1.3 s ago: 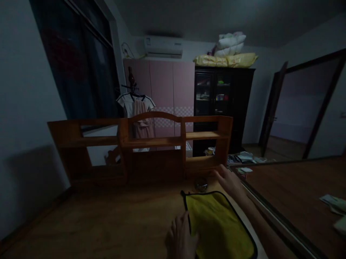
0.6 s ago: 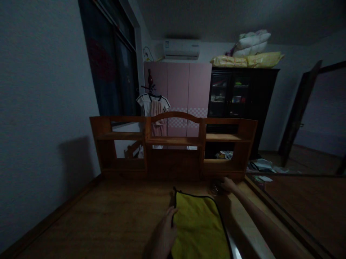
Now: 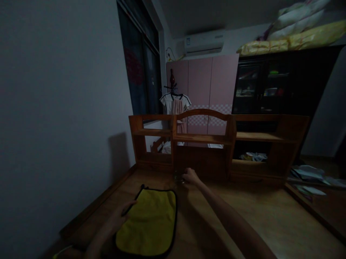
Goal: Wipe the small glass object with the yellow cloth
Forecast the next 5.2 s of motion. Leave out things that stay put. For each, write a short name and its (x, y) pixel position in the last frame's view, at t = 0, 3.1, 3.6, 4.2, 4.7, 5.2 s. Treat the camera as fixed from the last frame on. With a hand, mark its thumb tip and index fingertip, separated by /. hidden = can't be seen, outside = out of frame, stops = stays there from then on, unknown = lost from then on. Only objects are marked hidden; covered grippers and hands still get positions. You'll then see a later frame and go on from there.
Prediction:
yellow cloth with black trim: (150, 219) (238, 206) (241, 210) (242, 211) (243, 224) (238, 228)
small round glass object: (180, 178) (167, 183) (163, 180) (225, 192) (235, 200) (237, 203)
left hand: (136, 211)/(139, 202) (173, 170)/(162, 164) (167, 184)/(159, 174) (230, 202)/(222, 174) (240, 212)/(232, 190) (244, 218)/(238, 193)
right hand: (182, 174)/(185, 176) (258, 190)/(253, 187) (261, 191)/(252, 187) (254, 195)/(251, 195) (245, 200)/(238, 185) (241, 200)/(235, 195)

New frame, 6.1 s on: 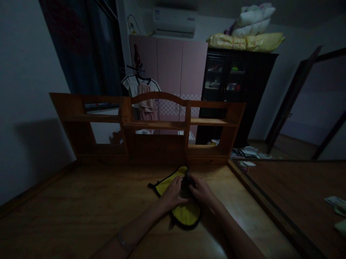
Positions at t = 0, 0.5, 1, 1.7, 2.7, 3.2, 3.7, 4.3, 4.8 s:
right hand: (192, 187)/(186, 179) (192, 184)/(188, 180) (193, 183)/(191, 182) (192, 184)/(192, 183) (192, 185)/(188, 179) unknown

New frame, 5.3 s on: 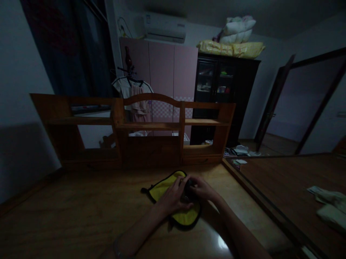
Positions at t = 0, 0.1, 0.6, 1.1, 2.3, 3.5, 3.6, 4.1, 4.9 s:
small round glass object: (187, 193) (187, 192) (183, 185) stops
left hand: (192, 206)/(190, 176) (193, 206)/(189, 176) (185, 194)/(184, 172) (182, 191)/(188, 175) (187, 194)/(186, 175) (183, 191)/(184, 175) stops
right hand: (190, 188)/(184, 181) (189, 187)/(184, 180) (187, 183)/(184, 179) (186, 183)/(182, 176) (187, 183)/(183, 176) (186, 182)/(182, 178) (186, 182)/(182, 178) (187, 181)/(186, 182) (185, 185)/(180, 178)

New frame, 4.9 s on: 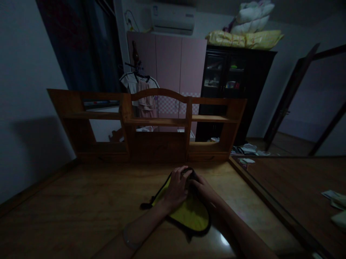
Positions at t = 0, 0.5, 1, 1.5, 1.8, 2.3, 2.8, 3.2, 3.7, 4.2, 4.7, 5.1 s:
left hand: (186, 187)/(192, 171) (187, 185)/(194, 173) (188, 187)/(194, 171) (191, 190)/(194, 172) (190, 189)/(194, 173) (187, 189)/(194, 174) (187, 187)/(192, 175) (188, 189)/(197, 182) (188, 188)/(194, 175) (193, 193)/(194, 172) (190, 189)/(193, 172) (190, 190)/(195, 174)
right hand: (191, 181)/(186, 174) (193, 178)/(189, 170) (195, 178)/(192, 172) (194, 177)/(193, 175) (195, 178)/(192, 174) (193, 179)/(189, 173) (191, 179)/(187, 176) (194, 184)/(189, 173) (193, 178)/(191, 167) (194, 178)/(191, 175) (193, 181)/(188, 173) (193, 180)/(189, 170)

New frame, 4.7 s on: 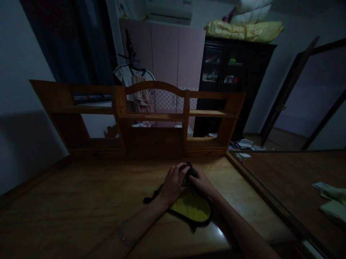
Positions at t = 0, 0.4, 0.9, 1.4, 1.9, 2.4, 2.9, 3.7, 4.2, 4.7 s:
right hand: (190, 176)/(186, 168) (190, 175)/(186, 166) (192, 174)/(190, 172) (189, 177)/(184, 170) (188, 173)/(184, 166) (190, 174)/(190, 180) (190, 175)/(185, 171) (190, 176)/(185, 167) (189, 175)/(186, 166) (190, 175)/(187, 169)

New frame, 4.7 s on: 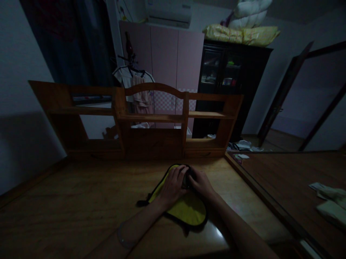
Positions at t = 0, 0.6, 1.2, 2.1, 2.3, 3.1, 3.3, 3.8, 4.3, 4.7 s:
small round glass object: (186, 180) (186, 180) (186, 179) (185, 179) (185, 180) (185, 180) (185, 178) (185, 178) (180, 171) (182, 174)
left hand: (190, 187)/(189, 168) (190, 186)/(189, 168) (191, 185)/(186, 167) (191, 185)/(188, 167) (191, 186)/(188, 168) (191, 185)/(188, 168) (190, 184)/(188, 167) (189, 184)/(188, 167) (186, 179)/(179, 162) (188, 182)/(182, 164)

